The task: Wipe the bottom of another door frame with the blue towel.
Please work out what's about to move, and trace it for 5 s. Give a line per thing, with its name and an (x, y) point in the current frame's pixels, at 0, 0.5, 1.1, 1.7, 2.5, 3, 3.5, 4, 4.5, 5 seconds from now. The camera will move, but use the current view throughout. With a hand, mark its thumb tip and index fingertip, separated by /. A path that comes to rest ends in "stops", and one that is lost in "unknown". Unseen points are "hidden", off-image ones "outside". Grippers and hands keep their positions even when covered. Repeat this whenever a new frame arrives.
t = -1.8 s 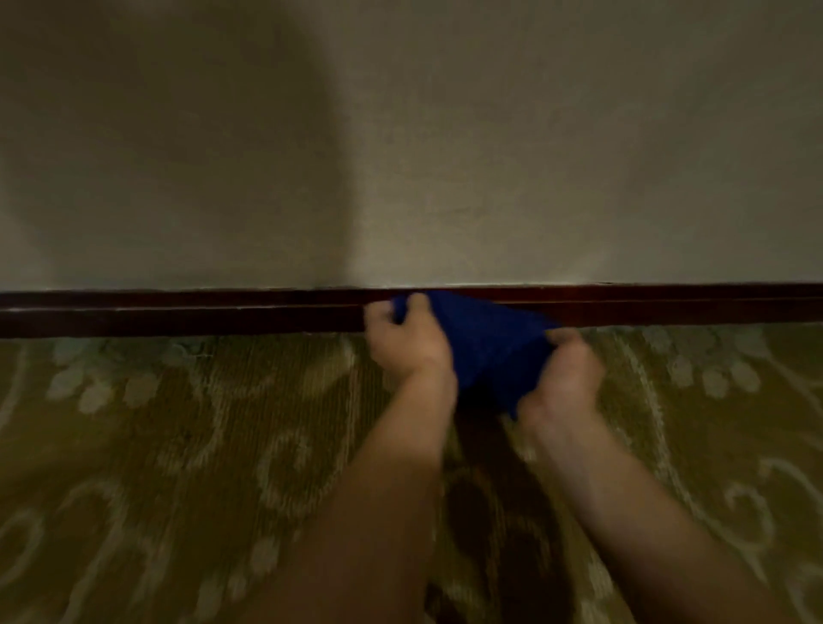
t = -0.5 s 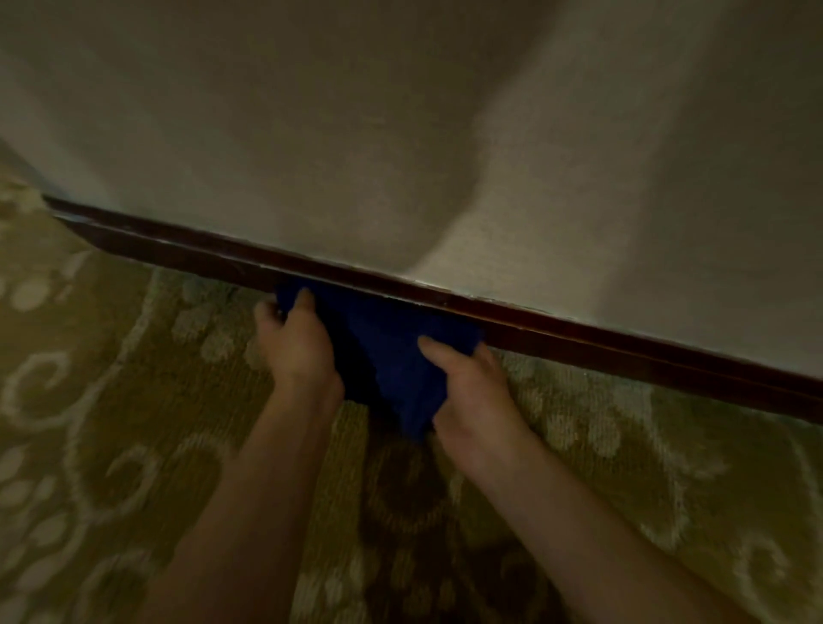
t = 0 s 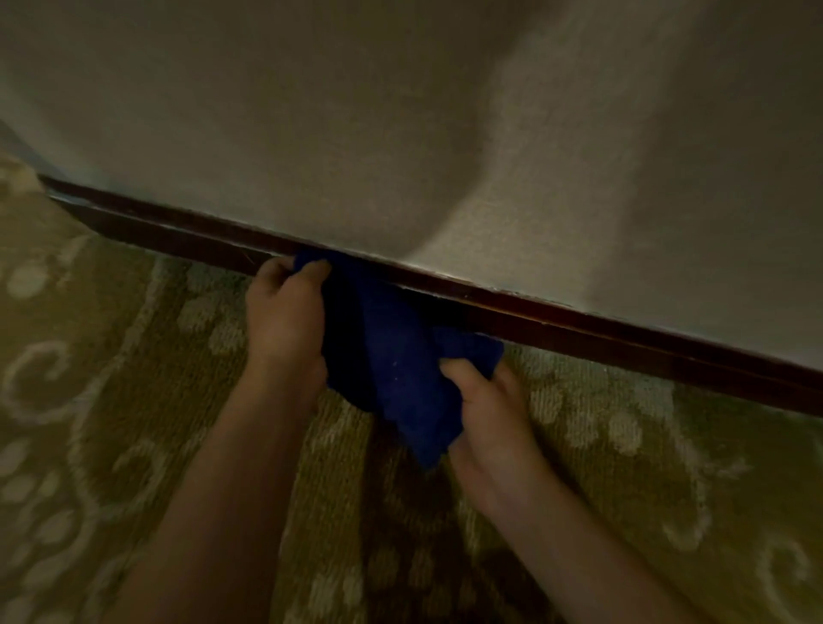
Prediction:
blue towel: (391, 355) (502, 363) (602, 404) (334, 347) (208, 286) (213, 299) (223, 307) (217, 297) (185, 290) (171, 282)
left hand: (326, 264)/(326, 265) (404, 291)/(393, 280) (554, 319)/(551, 317) (249, 288)/(252, 289) (112, 246)/(122, 246) (159, 273)/(150, 280) (164, 275)/(164, 285) (150, 270)/(178, 261) (86, 232)/(119, 232) (75, 199)/(93, 196)
right hand: (435, 360)/(436, 333) (543, 362)/(547, 342) (642, 393)/(640, 374) (378, 334)/(373, 319) (228, 254)/(240, 243) (248, 257)/(263, 255) (273, 270)/(269, 260) (237, 252)/(246, 244) (227, 273)/(235, 261) (216, 281)/(233, 267)

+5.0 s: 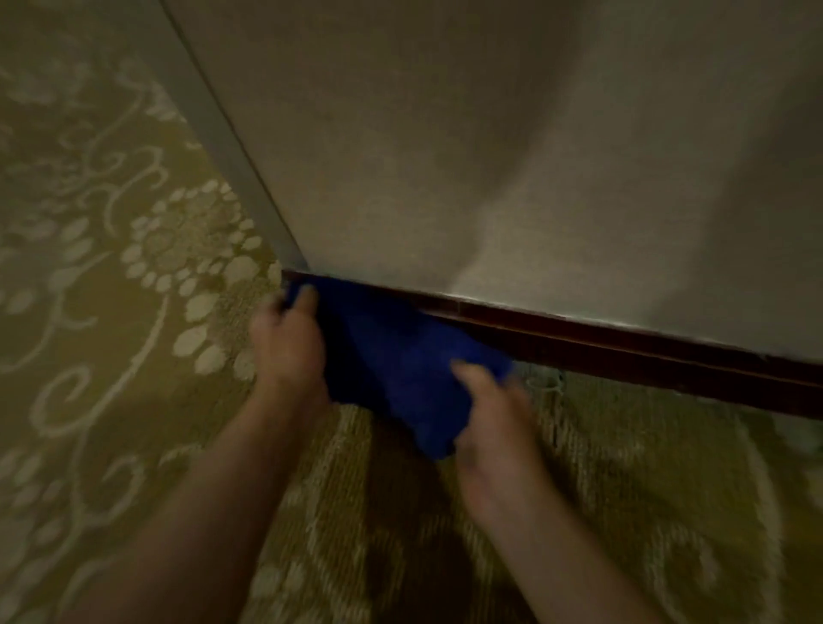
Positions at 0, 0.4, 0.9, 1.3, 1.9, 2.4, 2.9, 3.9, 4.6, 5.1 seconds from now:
blue towel: (392, 360) (465, 376) (553, 410) (624, 418) (659, 411) (607, 413) (392, 363) (383, 355) outside outside
left hand: (311, 287)/(319, 283) (382, 299)/(365, 291) (494, 321)/(492, 319) (540, 358)/(521, 349) (572, 365)/(563, 352) (520, 360)/(520, 349) (318, 323)/(315, 311) (285, 283)/(281, 268) outside outside
right hand: (445, 358)/(448, 341) (508, 362)/(510, 344) (585, 400)/(585, 380) (686, 394)/(665, 374) (741, 380)/(752, 365) (669, 394)/(650, 373) (444, 347)/(439, 331) (421, 333)/(422, 320) outside outside

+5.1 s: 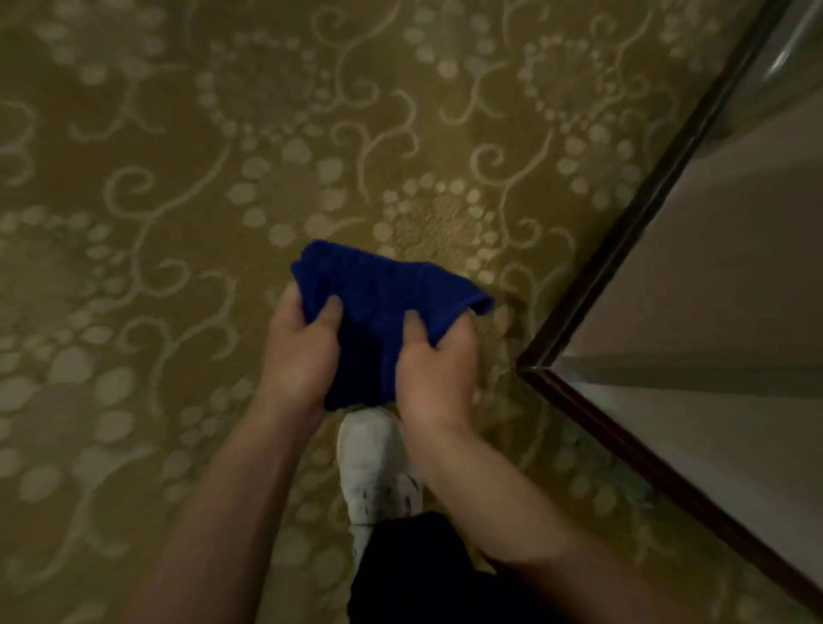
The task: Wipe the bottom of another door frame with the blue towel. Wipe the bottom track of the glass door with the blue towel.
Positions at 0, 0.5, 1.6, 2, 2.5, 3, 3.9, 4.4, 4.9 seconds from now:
blue towel: (375, 316) (382, 315) outside outside outside (554, 203) (523, 321) (528, 308) (544, 291)
left hand: (340, 293)/(344, 262) (352, 261)/(351, 258) outside outside outside (599, 188)/(597, 202) (556, 298)/(550, 311) (558, 281)/(554, 299) (567, 261)/(569, 275)
right hand: (408, 306)/(416, 283) (424, 293)/(435, 295) outside/(593, 39) outside/(605, 38) outside (556, 237)/(540, 257) (523, 360)/(524, 377) (524, 360)/(531, 365) (549, 340)/(543, 350)

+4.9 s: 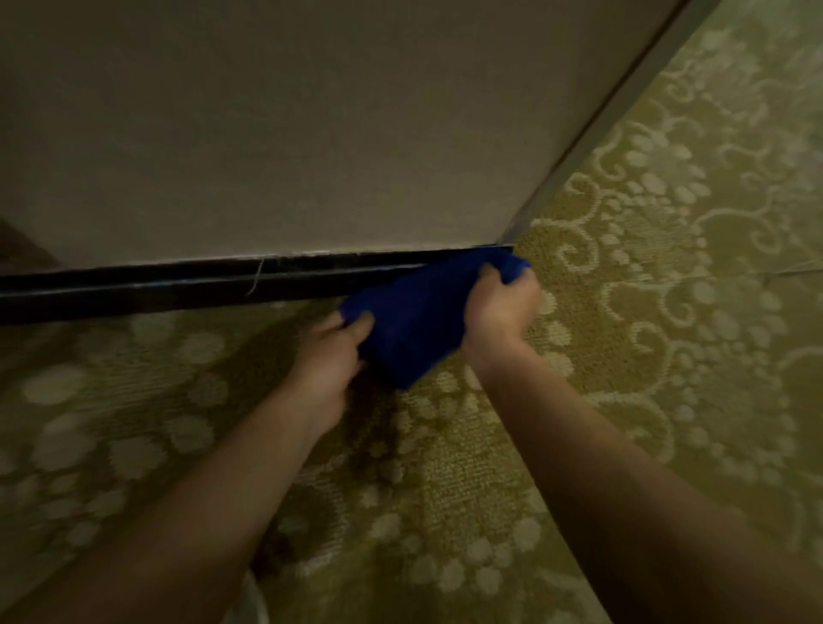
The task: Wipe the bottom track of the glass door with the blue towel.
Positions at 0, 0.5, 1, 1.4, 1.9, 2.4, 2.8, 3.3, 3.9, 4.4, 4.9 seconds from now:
blue towel: (424, 311) (412, 309) (413, 312) (380, 314) (372, 318) (348, 314) (335, 321) (313, 320) (301, 324) (373, 319) (311, 328)
left hand: (369, 316)/(373, 303) (352, 302)/(358, 295) (361, 306)/(352, 301) (346, 307)/(350, 298) (312, 302)/(305, 294) (283, 308)/(290, 291) (285, 322)/(257, 320) (245, 317)/(229, 314) (244, 316)/(239, 308) (310, 296)/(312, 285) (234, 307)/(241, 300)
right hand: (485, 266)/(487, 266) (473, 263)/(474, 258) (483, 261)/(490, 253) (416, 265)/(420, 266) (429, 262)/(435, 258) (416, 269)/(423, 268) (376, 266)/(387, 266) (357, 267)/(371, 265) (360, 262)/(373, 257) (424, 287)/(431, 283) (362, 289)/(375, 278)

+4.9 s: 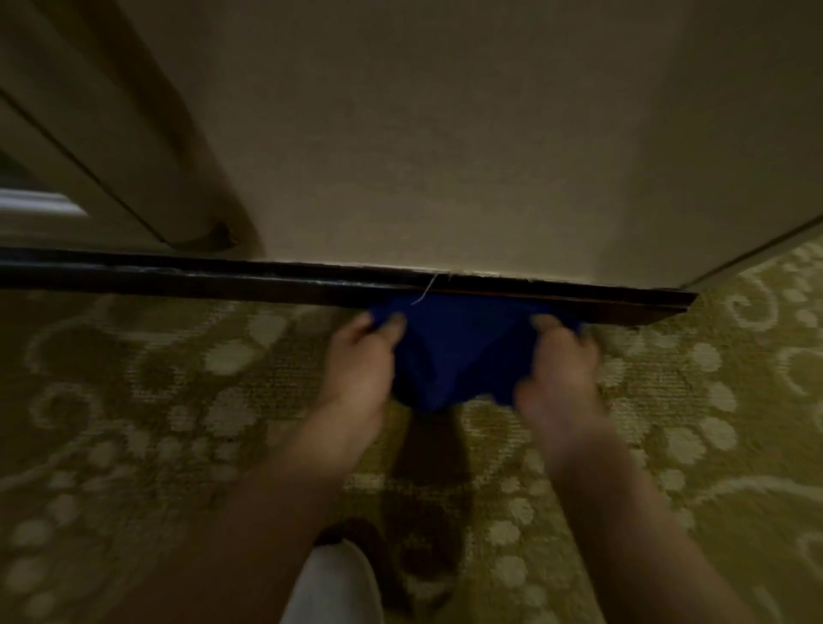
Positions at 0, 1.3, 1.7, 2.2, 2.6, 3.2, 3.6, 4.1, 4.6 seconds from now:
blue towel: (463, 347) (452, 324) (532, 330) (381, 345) (178, 434) (233, 348) (236, 339) (181, 332) (204, 325)
left hand: (396, 315)/(398, 308) (356, 289)/(335, 287) (419, 292)/(413, 295) (303, 288)/(320, 282) outside/(36, 342) (177, 336)/(180, 317) (163, 322)/(202, 325) (108, 302)/(118, 303) (160, 305)/(168, 302)
right hand: (521, 316)/(535, 306) (485, 295)/(498, 278) (565, 301)/(569, 296) (445, 310)/(447, 288) (307, 366)/(312, 335) (288, 334)/(293, 321) (282, 327)/(289, 306) (211, 297)/(255, 291) (250, 277)/(265, 268)

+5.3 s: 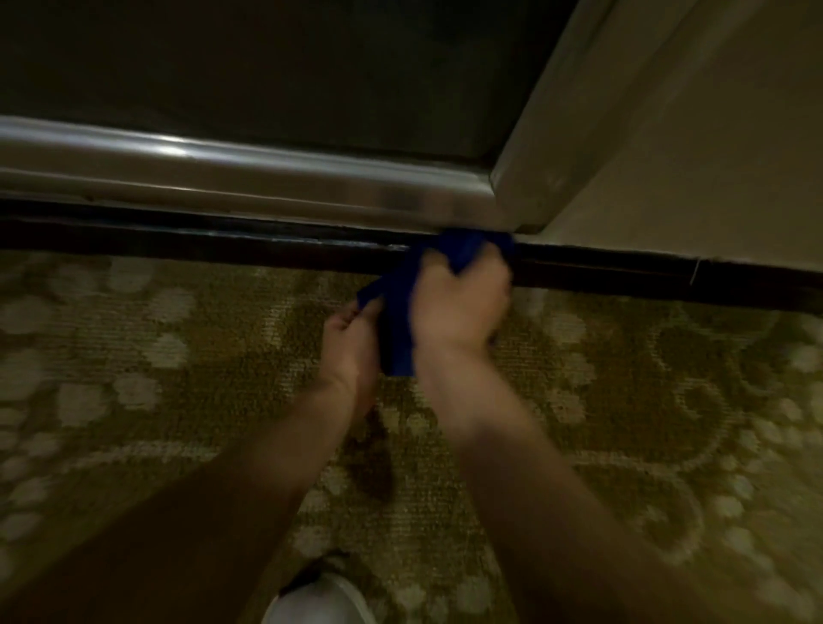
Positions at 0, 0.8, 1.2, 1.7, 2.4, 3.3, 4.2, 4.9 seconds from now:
blue towel: (404, 293) (431, 306) (405, 312) (431, 298) (421, 293) (345, 350) (208, 305) (202, 299)
left hand: (385, 299)/(390, 292) (387, 299)/(395, 292) (341, 301)/(342, 291) (370, 249)/(349, 246) (366, 244)/(360, 248) (269, 320)/(266, 302) (118, 268)/(139, 255) (132, 247)/(147, 237)
right hand: (442, 249)/(451, 247) (496, 250)/(507, 247) (478, 251)/(486, 248) (493, 283)/(489, 273) (467, 273)/(483, 268) (406, 330)/(414, 315) (265, 301)/(287, 280) (274, 277)/(286, 276)

